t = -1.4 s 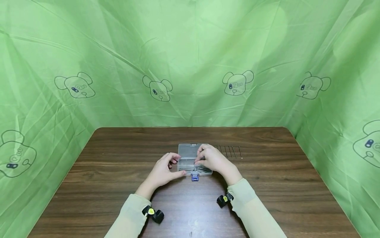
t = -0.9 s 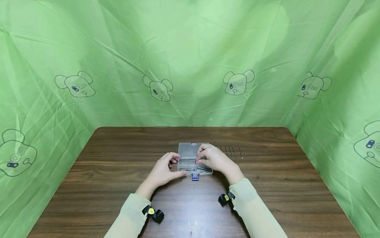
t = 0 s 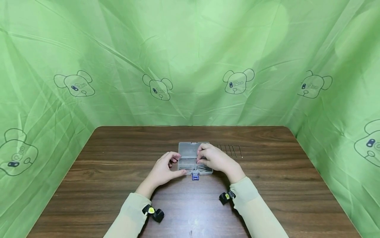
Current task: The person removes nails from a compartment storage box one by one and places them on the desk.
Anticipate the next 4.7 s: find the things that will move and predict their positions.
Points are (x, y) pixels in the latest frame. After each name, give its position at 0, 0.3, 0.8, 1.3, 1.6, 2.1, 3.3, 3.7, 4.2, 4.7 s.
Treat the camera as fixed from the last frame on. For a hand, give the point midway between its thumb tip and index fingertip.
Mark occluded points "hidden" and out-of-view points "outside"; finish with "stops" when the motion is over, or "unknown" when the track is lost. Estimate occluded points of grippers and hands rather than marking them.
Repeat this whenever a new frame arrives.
thin metal nail: (200, 163) (199, 162) (215, 143) (236, 133) (245, 134) (247, 142) (245, 150) stops
right hand: (197, 164) (197, 163) (214, 144) (236, 133) (244, 134) (247, 142) (245, 149) (245, 149) (245, 144) (238, 138)

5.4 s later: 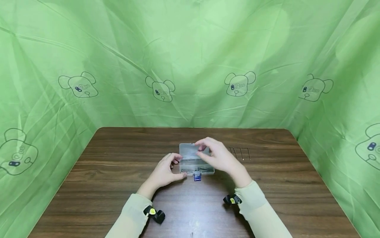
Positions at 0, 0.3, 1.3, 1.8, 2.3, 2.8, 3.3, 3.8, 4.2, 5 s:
thin metal nail: hidden hidden hidden hidden hidden (187, 170) (189, 160) (207, 144) (224, 136) (255, 141)
right hand: (195, 150) (184, 160) (186, 172) (185, 173) (185, 173) (185, 173) (185, 162) (204, 146) (221, 137) (254, 141)

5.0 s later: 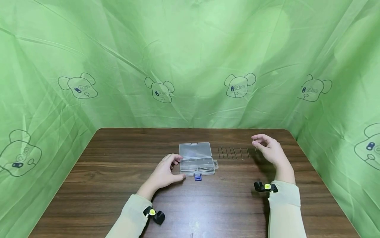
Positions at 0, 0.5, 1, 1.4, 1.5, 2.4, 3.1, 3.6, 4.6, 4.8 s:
thin metal nail: (254, 141) (254, 150) (252, 154) stops
right hand: (253, 141) (252, 147) (251, 150) (251, 151) (251, 151) (251, 149) (251, 142) (242, 134) (187, 164) (186, 168)

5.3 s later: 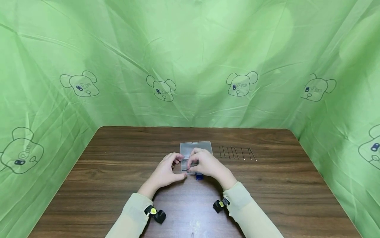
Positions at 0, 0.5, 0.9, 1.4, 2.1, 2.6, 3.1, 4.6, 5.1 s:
thin metal nail: hidden hidden hidden hidden (187, 168) (200, 150) (213, 141) (223, 165) (222, 169)
right hand: (187, 170) (185, 172) (185, 173) (186, 172) (186, 170) (197, 151) (210, 140) (222, 161) (220, 166)

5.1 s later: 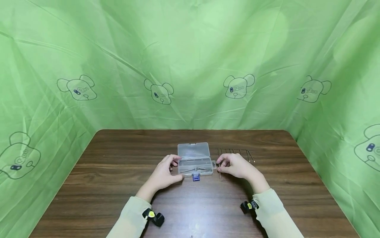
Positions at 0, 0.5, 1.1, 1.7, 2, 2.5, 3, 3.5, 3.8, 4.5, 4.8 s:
right hand: (218, 168) (220, 168) (221, 167) (200, 161) (191, 164) (187, 171) (185, 172) stops

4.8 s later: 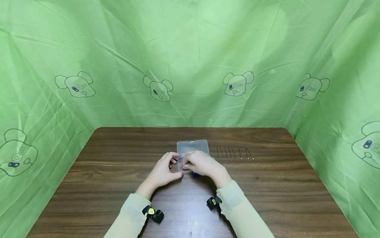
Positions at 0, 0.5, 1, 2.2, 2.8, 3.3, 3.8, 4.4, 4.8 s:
thin metal nail: (185, 166) (187, 153) (196, 146) (224, 164) (225, 170) (225, 170) (226, 171) hidden hidden
right hand: (182, 168) (184, 154) (194, 148) (222, 166) (223, 172) (225, 175) (224, 169) (202, 164) (188, 164)

